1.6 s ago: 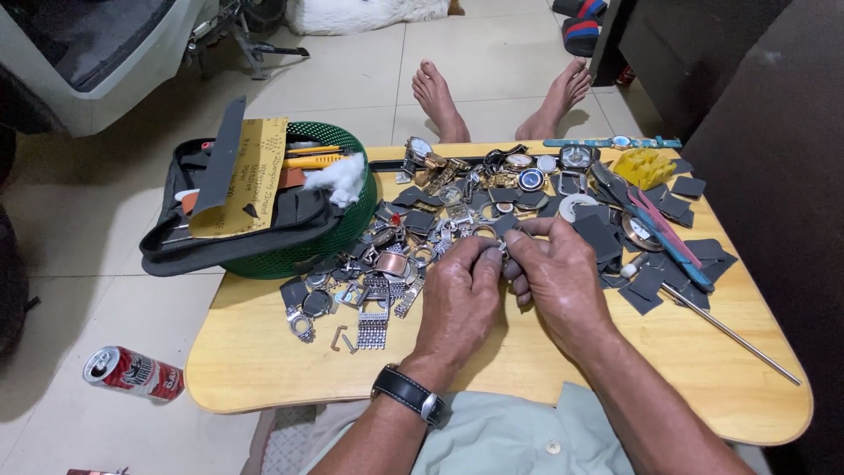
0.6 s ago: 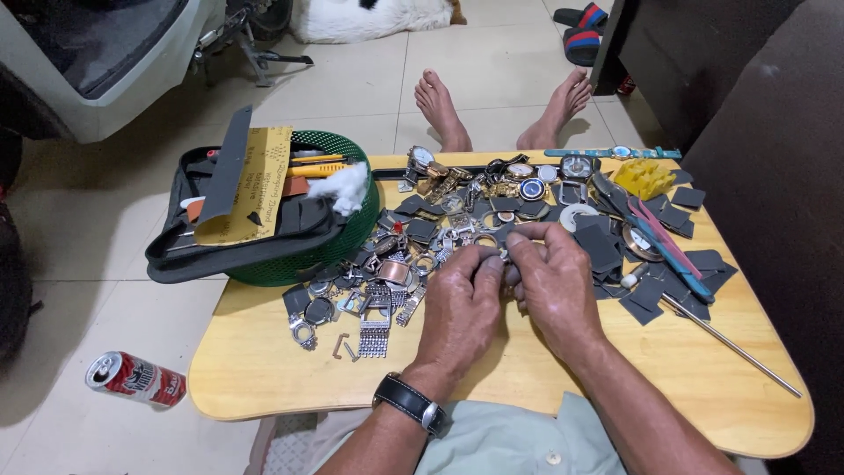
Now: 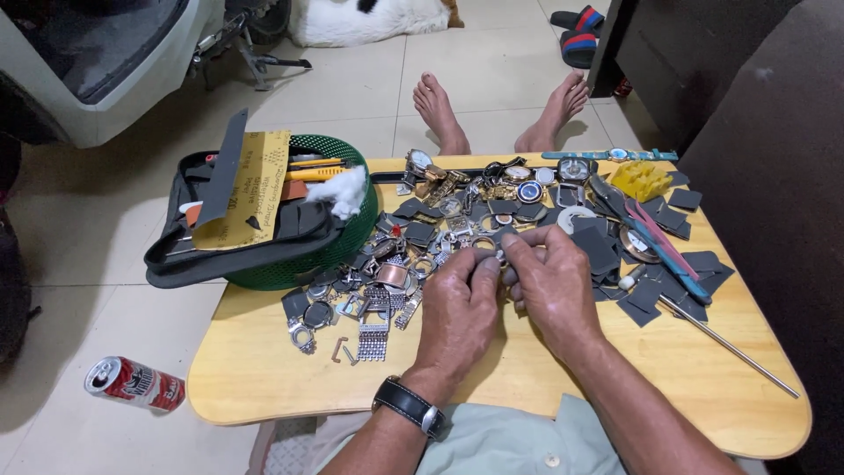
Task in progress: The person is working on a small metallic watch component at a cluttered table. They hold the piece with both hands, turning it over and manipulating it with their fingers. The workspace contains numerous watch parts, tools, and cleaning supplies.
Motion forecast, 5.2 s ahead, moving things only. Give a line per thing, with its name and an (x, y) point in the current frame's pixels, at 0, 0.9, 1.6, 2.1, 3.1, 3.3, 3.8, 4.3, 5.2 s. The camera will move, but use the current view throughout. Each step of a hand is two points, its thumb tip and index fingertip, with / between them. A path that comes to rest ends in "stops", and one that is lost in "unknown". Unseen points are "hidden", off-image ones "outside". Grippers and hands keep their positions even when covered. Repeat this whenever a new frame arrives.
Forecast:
right hand: (508, 241)/(512, 244) (516, 249)/(526, 232) (518, 250)/(527, 232) (514, 248)/(523, 233) (500, 246)/(501, 260) (497, 242)/(504, 258) (512, 231)/(511, 246) (499, 256)/(511, 239) (514, 240)/(518, 231)

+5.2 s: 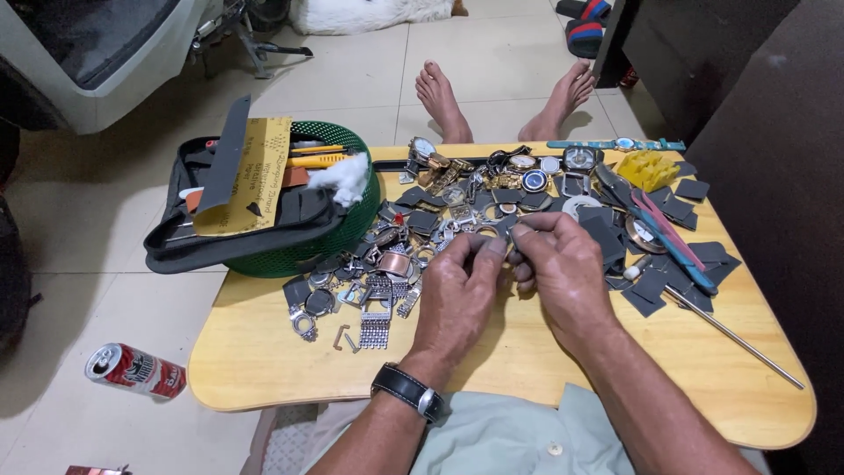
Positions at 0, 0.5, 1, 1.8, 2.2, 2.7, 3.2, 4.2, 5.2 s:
left hand: (491, 245)/(501, 248) (484, 253)/(501, 248) (484, 253)/(501, 246) (482, 248)/(502, 243) (484, 248)/(503, 242) (500, 253)/(513, 247) (495, 250)/(502, 240) (501, 260)/(505, 249) (502, 261)/(506, 252)

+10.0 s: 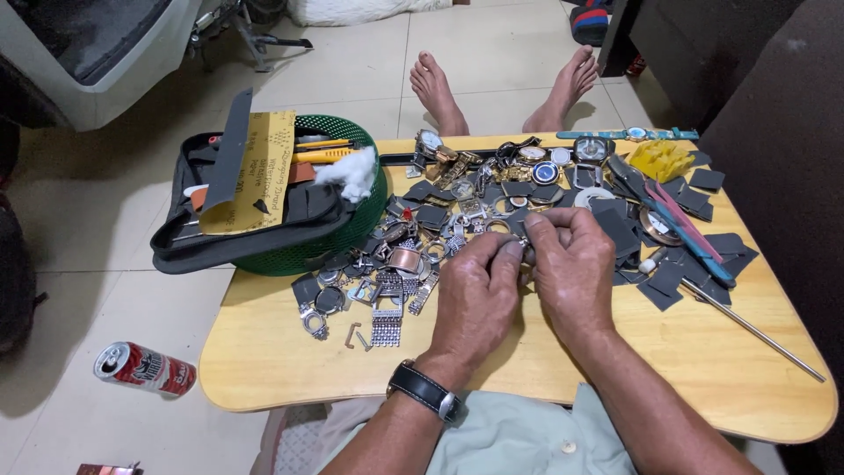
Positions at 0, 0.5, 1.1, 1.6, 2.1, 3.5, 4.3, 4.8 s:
left hand: (509, 247)/(523, 246) (501, 243)/(519, 250) (505, 241)/(521, 253) (506, 246)/(523, 244) (503, 246)/(519, 242) (492, 242)/(510, 242) (505, 248)/(523, 251) (496, 242)/(513, 243)

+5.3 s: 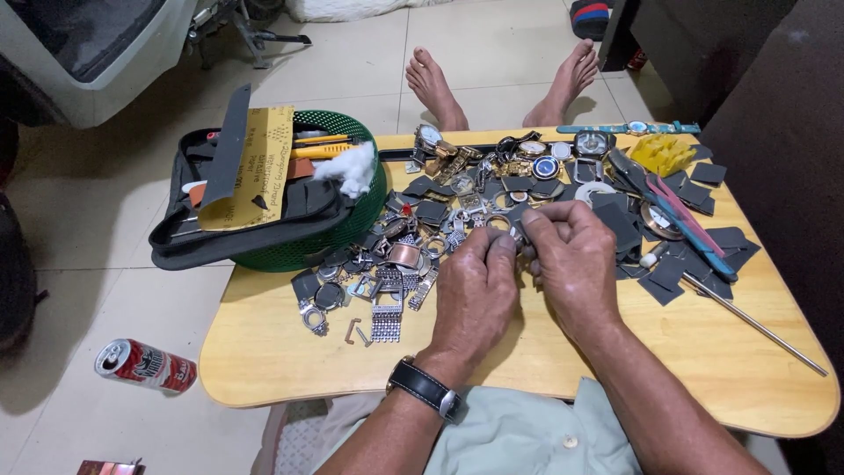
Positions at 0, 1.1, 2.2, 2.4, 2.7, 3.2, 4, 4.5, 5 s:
small silver watch case: (514, 236) (508, 243) (499, 232) (504, 237) (506, 238) (484, 231) (500, 234) (504, 240) (498, 235)
left hand: (497, 241)/(516, 247) (492, 230)/(509, 241) (480, 228)/(500, 246) (487, 230)/(510, 246) (493, 234)/(513, 252) (459, 221)/(480, 235) (482, 229)/(504, 244) (485, 233)/(505, 249) (476, 227)/(497, 248)
right hand: (531, 217)/(534, 215) (522, 221)/(522, 207) (513, 220)/(505, 217) (514, 213)/(516, 208) (512, 216)/(514, 209) (501, 219)/(500, 211) (507, 216)/(504, 210) (505, 222)/(507, 207) (517, 215)/(518, 206)

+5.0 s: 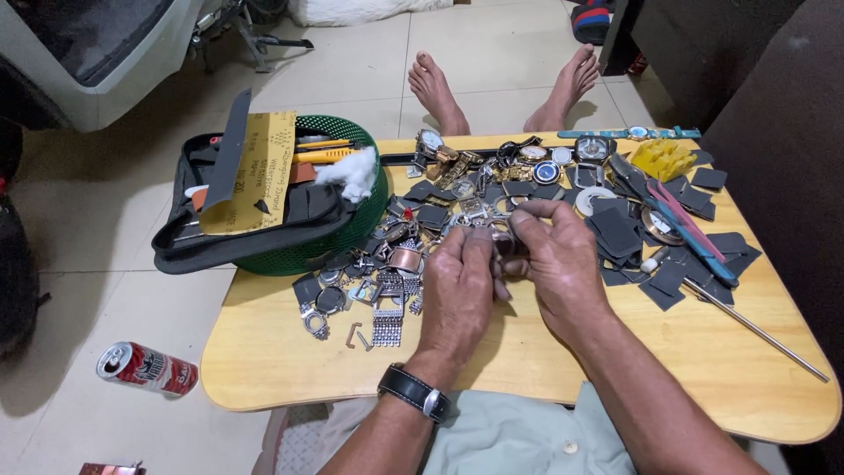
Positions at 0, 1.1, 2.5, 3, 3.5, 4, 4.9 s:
small silver watch case: (500, 237) (477, 220) (511, 249) (508, 250) (516, 250) (503, 254) (512, 250)
small dark gray sandpaper piece: (516, 224) (517, 229) (511, 233) (510, 229) (517, 232) (505, 238) (517, 233)
left hand: (477, 230)/(499, 251) (492, 233)/(503, 236) (516, 263)/(524, 257) (503, 260)/(516, 252) (513, 262)/(525, 254) (502, 263)/(517, 257) (506, 266)/(522, 254)
right hand: (518, 218)/(520, 208) (522, 222)/(527, 211) (510, 215)/(514, 218) (505, 230)/(518, 229) (518, 216)/(530, 220) (506, 228)/(513, 230) (517, 222)/(520, 224)

